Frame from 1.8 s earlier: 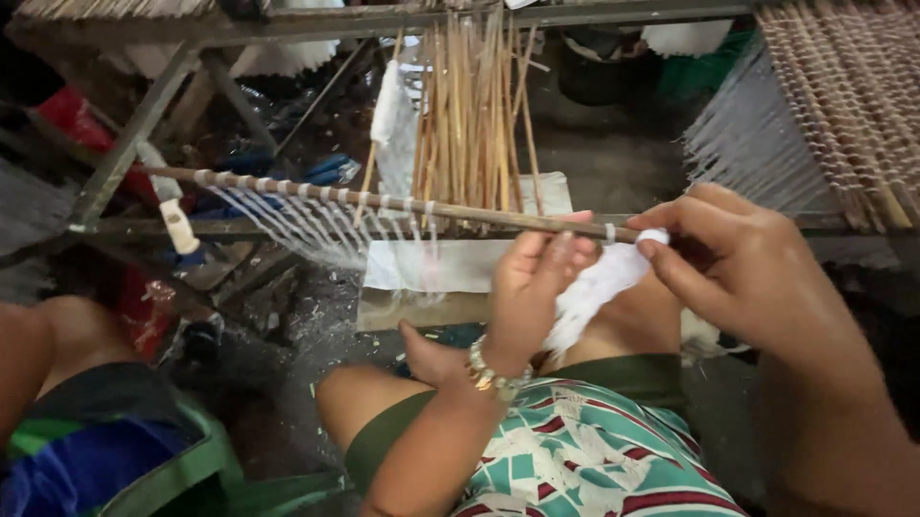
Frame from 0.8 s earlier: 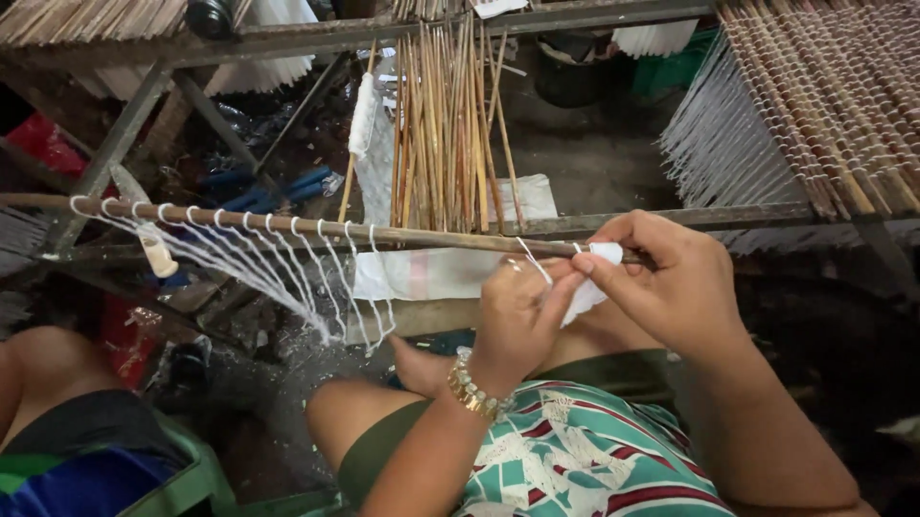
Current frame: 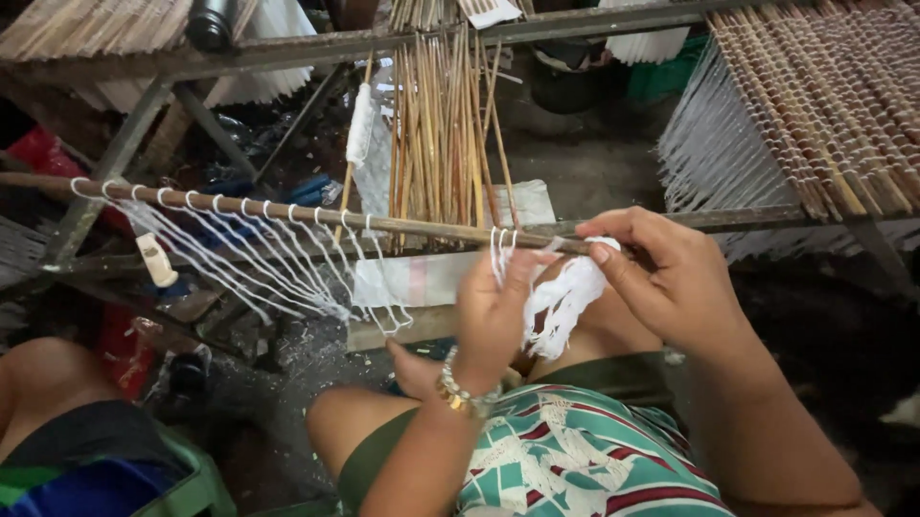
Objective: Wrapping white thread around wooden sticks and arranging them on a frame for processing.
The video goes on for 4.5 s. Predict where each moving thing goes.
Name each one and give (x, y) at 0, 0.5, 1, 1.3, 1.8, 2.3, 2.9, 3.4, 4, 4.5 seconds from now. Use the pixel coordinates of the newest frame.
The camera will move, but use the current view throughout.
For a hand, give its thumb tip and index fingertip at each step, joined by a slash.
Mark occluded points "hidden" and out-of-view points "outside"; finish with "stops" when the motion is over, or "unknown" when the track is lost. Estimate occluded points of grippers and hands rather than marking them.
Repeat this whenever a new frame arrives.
wooden stick with hanging white threads: (323, 215) (331, 214) (356, 198) (373, 178) (407, 149) (334, 200) (324, 212) (320, 201) (256, 196) (272, 190)
bundle of white threads: (568, 297) (567, 284) (564, 288) (583, 263) (601, 257) (555, 292) (565, 292) (563, 285) (581, 307) (602, 314)
left hand: (530, 255)/(546, 261) (474, 250)/(485, 253) (413, 232)/(427, 236) (425, 223)/(449, 246) (499, 286)/(505, 295) (518, 239)/(530, 240) (534, 254)/(538, 247) (539, 249)/(548, 249) (434, 188)/(457, 183) (465, 189)/(487, 187)
right hand: (597, 247)/(585, 236) (593, 248)/(592, 242) (597, 239)/(596, 232) (616, 219)/(618, 211) (644, 172)/(630, 160) (598, 227)/(585, 220) (582, 237)/(585, 238) (581, 237)/(578, 230) (661, 278)/(652, 278) (676, 211)/(685, 205)

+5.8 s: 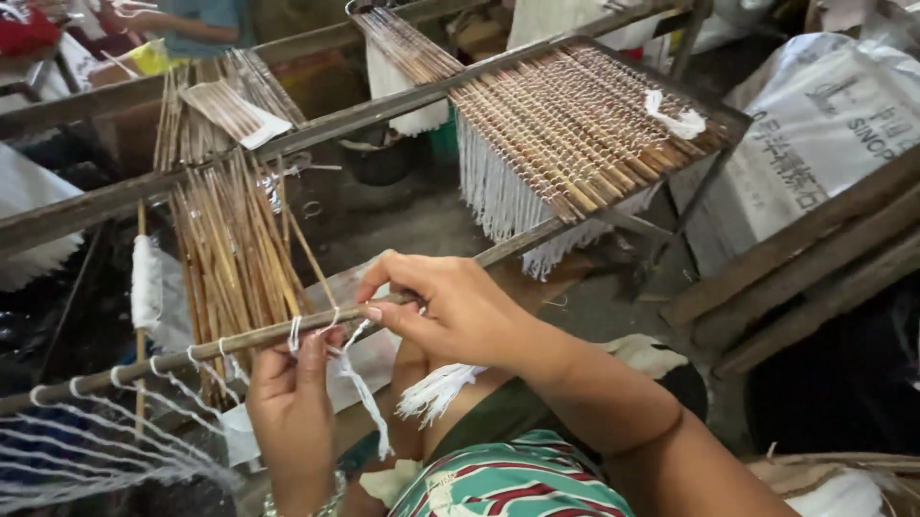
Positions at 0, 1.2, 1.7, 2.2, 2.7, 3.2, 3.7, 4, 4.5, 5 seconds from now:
wooden stick with hanging white threads: (187, 356) (234, 136) (463, 45) (490, 144) (497, 141) (503, 145) (514, 162) hidden hidden hidden
bundle of white threads: (438, 389) (438, 389) (438, 389) (438, 389) (438, 389) (438, 389) (438, 389) (453, 375) (356, 441) (304, 477)
light brown wooden stick: hidden hidden hidden hidden hidden hidden hidden hidden (293, 241) (310, 225)
left hand: (321, 338)/(327, 337) (357, 358)/(380, 381) (345, 476)/(356, 474) (348, 471)/(356, 476) (345, 472)/(354, 475) (341, 476)/(350, 476) (346, 474)/(352, 476) (362, 460)/(369, 451) (381, 430)/(393, 429) (291, 445)/(295, 423)
right hand: (369, 309)/(364, 302) (477, 163)/(431, 143) (558, 66)/(551, 55) (550, 204)/(546, 195) (549, 205)/(544, 198) (542, 204)/(548, 199) (514, 319)/(515, 328) (508, 314)/(502, 321) (323, 311)/(313, 301) (427, 287)/(409, 262)

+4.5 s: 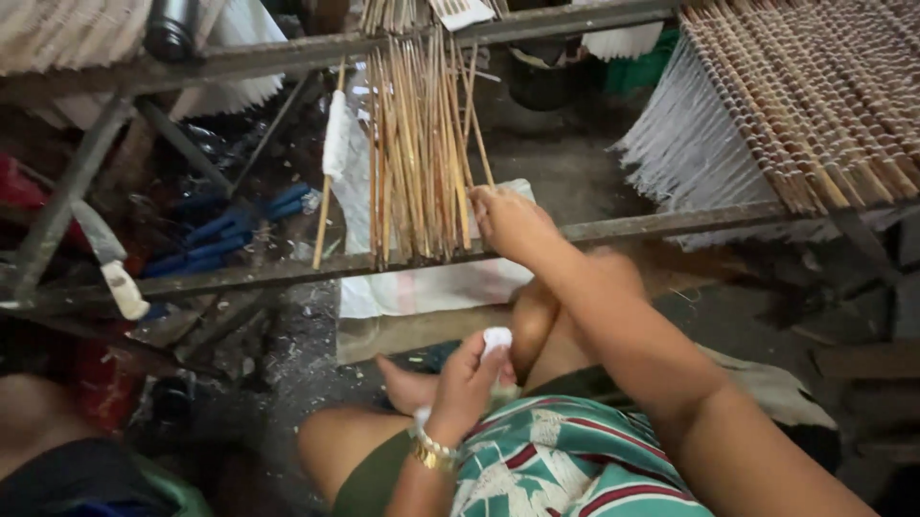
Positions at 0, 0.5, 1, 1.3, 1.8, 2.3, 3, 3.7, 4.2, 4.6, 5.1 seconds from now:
bundle of white threads: (497, 349) (438, 358) (354, 291) (347, 273) (347, 261) (349, 258) (353, 256) (440, 308) (509, 330) (505, 311) (521, 315)
light brown wooden stick: (476, 136) (500, 124) (575, 249) (578, 244) (578, 245) (583, 243) (585, 236) (411, 285) (563, 301) (456, 293) (463, 287)
left hand: (502, 346)/(512, 351) (420, 325)/(424, 308) (338, 257)/(329, 246) (346, 256)/(336, 239) (354, 256)/(337, 236) (356, 253)/(337, 234) (340, 253)/(336, 233) (458, 288)/(461, 278) (380, 334)/(420, 301) (515, 316)/(503, 308) (518, 299)/(521, 294)
right hand: (480, 216)/(472, 203) (597, 228)/(583, 196) (729, 252)/(727, 238) (735, 251)/(731, 235) (737, 253)/(733, 237) (744, 251)/(740, 236) (746, 250)/(742, 234) (589, 293)/(576, 282) (509, 329)/(504, 307) (515, 287)/(502, 274) (529, 289)/(529, 270)

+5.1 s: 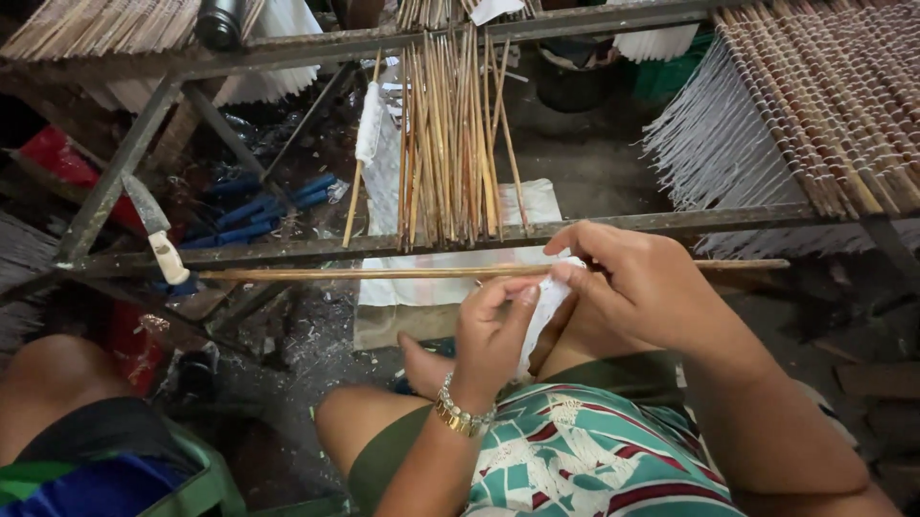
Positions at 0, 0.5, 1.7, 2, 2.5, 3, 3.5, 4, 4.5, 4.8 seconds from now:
bundle of white threads: (546, 302) (557, 294) (555, 292) (551, 303) (552, 296) (577, 271) (567, 298) (571, 288) (579, 289) (584, 294)
light brown wooden stick: (492, 270) (481, 266) (497, 257) (504, 258) (507, 253) (505, 249) (507, 249) (552, 246) (544, 237) (539, 242)
left hand: (544, 286)/(547, 281) (545, 285)/(548, 285) (548, 284)/(549, 280) (518, 273)/(533, 276) (523, 274)/(536, 271) (561, 283)/(561, 273) (565, 280)/(563, 270) (473, 264)/(484, 265) (475, 257)/(467, 248) (503, 259)/(492, 256)
right hand: (557, 274)/(557, 256) (574, 256)/(561, 253) (564, 271)/(565, 262) (572, 271)/(571, 259) (573, 269)/(577, 258) (572, 269)/(575, 255) (576, 261)/(583, 253) (592, 257)/(603, 244) (609, 244)/(612, 246) (606, 246)/(611, 248)

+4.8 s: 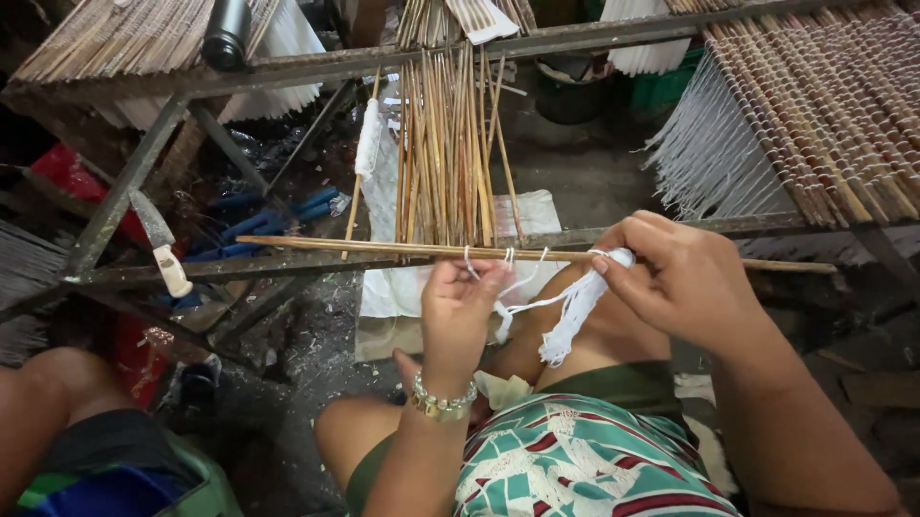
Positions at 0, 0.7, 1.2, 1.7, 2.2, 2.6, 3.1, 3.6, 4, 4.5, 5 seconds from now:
bundle of white threads: (579, 304) (606, 270) (585, 292) (578, 300) (613, 292) (615, 290) (628, 241) (587, 272) (569, 293) (564, 290) (571, 301)
light brown wooden stick: (535, 254) (607, 204) (555, 236) (589, 246) (603, 242) (590, 236) (589, 140) (561, 229) (519, 239) stops
left hand: (500, 271)/(489, 268) (503, 346)/(511, 361) (485, 245)/(499, 254) (384, 242)/(397, 249) (404, 237)/(421, 253) (388, 236)/(401, 242) (391, 296)/(416, 314) (578, 252)/(583, 245) (553, 256)/(561, 250) (547, 255)/(557, 250) (527, 253)/(534, 240)
right hand: (600, 258)/(605, 260) (633, 209)/(647, 213) (605, 243)/(614, 245) (622, 254)/(633, 254) (645, 251)/(652, 245) (645, 244)/(652, 241) (674, 148)/(691, 142) (612, 225)/(605, 222) (594, 243)/(584, 241) (602, 244)/(586, 235) (587, 250)/(601, 246)

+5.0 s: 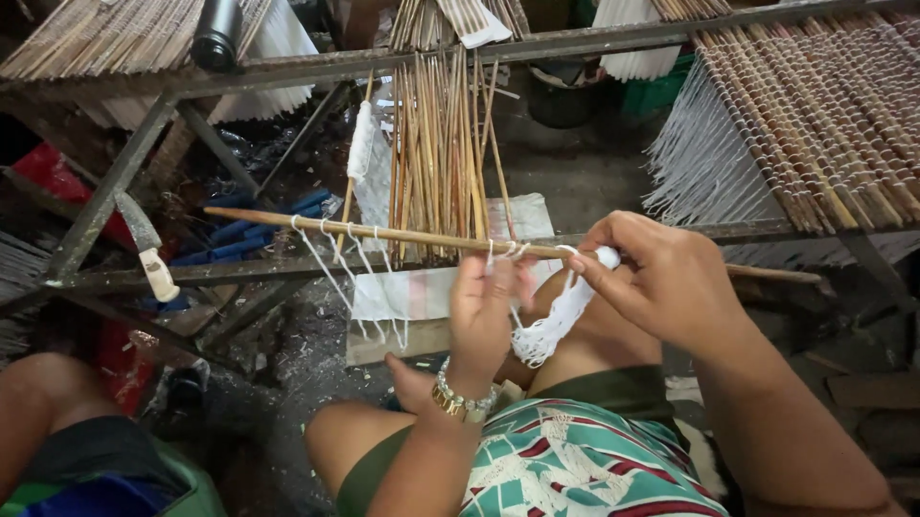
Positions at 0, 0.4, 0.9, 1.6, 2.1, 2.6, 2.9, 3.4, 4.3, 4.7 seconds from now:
bundle of white threads: (561, 312) (559, 301) (565, 303) (557, 307) (548, 307) (547, 302) (588, 268) (554, 289) (548, 318) (551, 315)
light brown wooden stick: (513, 248) (519, 246) (529, 247) (514, 246) (498, 244) (535, 243) (560, 170) (538, 248) (414, 242) (380, 248)
left hand: (517, 263)/(524, 250) (515, 270)/(518, 261) (482, 261)/(494, 279) (508, 262)/(499, 258) (463, 246)/(472, 275) (404, 241)/(412, 248) (420, 288)/(444, 315) (529, 251)/(543, 239) (507, 268)/(528, 271) (526, 273)/(544, 269)
right hand: (576, 261)/(590, 257) (603, 252)/(580, 239) (592, 254)/(574, 246) (595, 260)/(547, 240) (563, 262)/(546, 245) (577, 253)/(573, 242) (615, 185)/(610, 174) (576, 261)/(574, 249) (590, 259)/(581, 255) (580, 267)/(579, 261)

